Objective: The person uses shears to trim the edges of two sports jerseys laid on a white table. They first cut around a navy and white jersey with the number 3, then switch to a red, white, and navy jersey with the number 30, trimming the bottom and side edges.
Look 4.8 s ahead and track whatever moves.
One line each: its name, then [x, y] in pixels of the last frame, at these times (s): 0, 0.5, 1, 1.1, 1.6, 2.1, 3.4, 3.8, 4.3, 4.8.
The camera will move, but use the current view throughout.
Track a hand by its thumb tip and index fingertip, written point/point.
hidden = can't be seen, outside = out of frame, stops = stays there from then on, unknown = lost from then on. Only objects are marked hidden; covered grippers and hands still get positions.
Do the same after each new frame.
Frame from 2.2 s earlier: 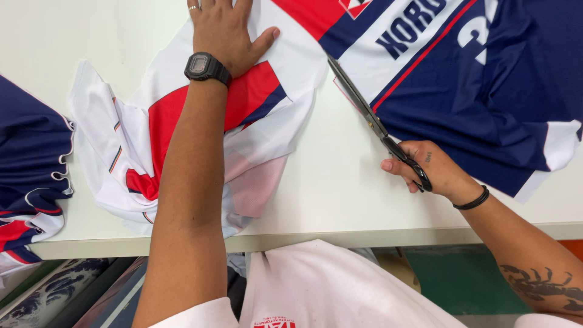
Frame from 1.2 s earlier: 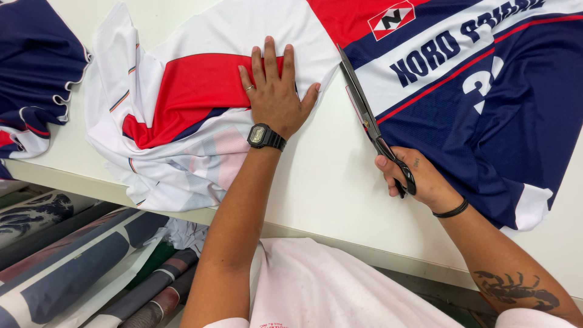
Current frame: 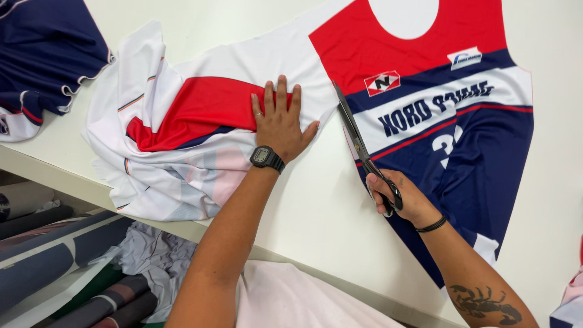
black tailor's shears: [366, 159] [366, 158] [369, 159] [369, 158] [360, 139] [359, 138] [348, 103] [346, 101] [346, 86] [390, 118]
white fabric offcut with red patch: [200, 123] [191, 129] [189, 130] [190, 130] [184, 130] [182, 131] [173, 127] [172, 130] [168, 126] [173, 133]
left hand: [315, 122]/[295, 86] [315, 124]/[295, 87] [316, 127]/[296, 90] [316, 127]/[296, 90] [315, 127]/[295, 90] [316, 127]/[296, 91] [316, 123]/[295, 85] [316, 123]/[296, 85] [317, 122]/[295, 84] [284, 170]/[271, 127]
right hand: [369, 174]/[377, 193] [366, 170]/[378, 189] [368, 175]/[384, 191] [368, 176]/[384, 191] [366, 150]/[371, 171] [362, 150]/[372, 169] [353, 112]/[360, 134] [350, 108]/[358, 131] [347, 93]/[356, 115] [378, 149]/[396, 144]

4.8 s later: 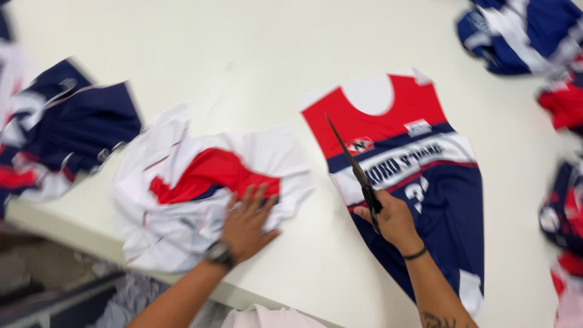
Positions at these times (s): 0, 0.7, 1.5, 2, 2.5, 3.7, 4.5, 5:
black tailor's shears: [364, 184] outside [377, 292] outside outside outside stops
navy, red and white number 30 jersey panel: [410, 178] [416, 255] [268, 205] [300, 200] [300, 197] [266, 199] [252, 197] [240, 197]
white fabric offcut with red patch: [210, 187] [128, 286] stops
left hand: [280, 227]/[270, 191] [302, 202]/[303, 177] [233, 166]/[219, 134] [320, 207]/[321, 178] [326, 304]/[330, 266] [323, 300]/[327, 266] stops
right hand: [357, 208]/[371, 205] outside [375, 322]/[397, 315] outside outside outside outside outside

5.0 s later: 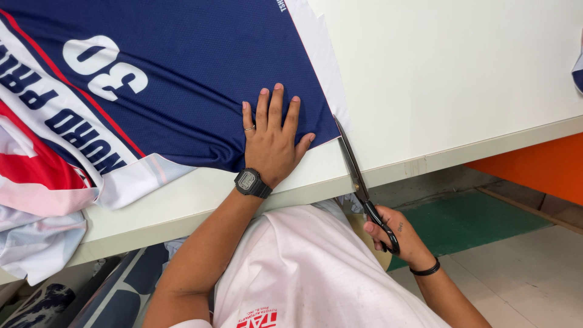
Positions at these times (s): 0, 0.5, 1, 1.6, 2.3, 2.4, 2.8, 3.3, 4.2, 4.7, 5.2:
black tailor's shears: [363, 193] [362, 183] [359, 181] [358, 172] [356, 165] [354, 162] [355, 158] [351, 148] [343, 134] [339, 121] [336, 117]
right hand: [364, 224]/[370, 228] [367, 214]/[370, 220] [360, 208]/[367, 215] [362, 200]/[366, 207] [357, 191]/[364, 201] [356, 190]/[362, 198] [352, 188]/[363, 197] [352, 173]/[359, 184] [346, 158]/[355, 174] [344, 147]/[351, 163] [338, 144]/[347, 159]

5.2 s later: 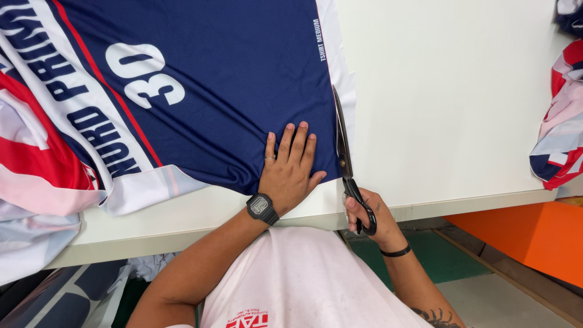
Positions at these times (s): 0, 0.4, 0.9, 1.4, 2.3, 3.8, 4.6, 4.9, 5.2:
black tailor's shears: [347, 169] [346, 159] [344, 147] [345, 142] [342, 125] [348, 88] [343, 74] [343, 60] [341, 57]
left hand: [323, 174]/[312, 136] [324, 173]/[312, 135] [325, 172]/[313, 135] [325, 171]/[313, 133] [332, 170]/[319, 128] [289, 23]/outside stops
right hand: [348, 196]/[346, 207] [348, 184]/[345, 196] [349, 174]/[347, 190] [348, 168]/[346, 183] [345, 148]/[346, 168] [347, 113]/[354, 135] [344, 97]/[348, 122] [349, 83]/[347, 109] [340, 85]/[347, 109]

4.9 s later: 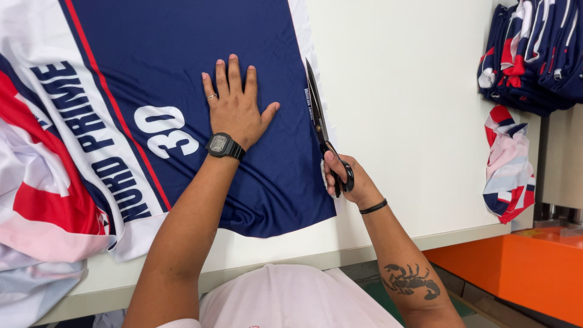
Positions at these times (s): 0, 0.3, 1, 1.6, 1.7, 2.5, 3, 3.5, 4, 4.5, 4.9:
black tailor's shears: [322, 133] [319, 131] [317, 123] [315, 114] [316, 110] [314, 93] [310, 85] [306, 71] [303, 62] [302, 56] [301, 44]
left hand: [277, 104]/[250, 67] [277, 104]/[250, 67] [276, 103]/[250, 65] [277, 100]/[250, 62] [277, 100]/[250, 62] [276, 98]/[248, 59] [277, 96]/[248, 58] stops
right hand: [328, 151]/[326, 172] [320, 152]/[326, 171] [325, 137]/[322, 160] [322, 131]/[322, 153] [325, 127]/[322, 149] [322, 106]/[320, 132] [312, 100]/[316, 125] [312, 82]/[312, 110] [310, 72]/[309, 102] [301, 68]/[308, 94] [309, 51]/[309, 85]

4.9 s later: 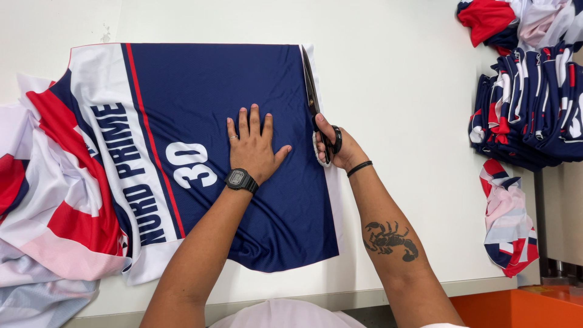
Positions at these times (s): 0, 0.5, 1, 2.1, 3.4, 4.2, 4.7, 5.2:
black tailor's shears: [313, 107] [312, 100] [314, 94] [396, 293] [453, 144] [431, 32] [438, 14] [362, 155]
navy, red and white number 30 jersey panel: [193, 150] [193, 150] [193, 150] [193, 150] [361, 165] [354, 134] [356, 90] [348, 82]
thin white fabric strip: [333, 187] [333, 187] [333, 187] [384, 267] hidden hidden hidden hidden
left hand: [289, 147]/[267, 114] [288, 146]/[267, 113] [289, 146]/[267, 111] [339, 259]/[346, 230] [163, 305]/[156, 277] [236, 73]/[235, 51] [235, 10]/outside [213, 177]/[212, 156]
right hand: [320, 112]/[319, 139] [318, 107]/[318, 133] [316, 101]/[321, 124] [389, 313]/[374, 308] [423, 166]/[439, 175] [416, 64]/[433, 68] [416, 52]/[439, 49] [349, 191]/[354, 184]

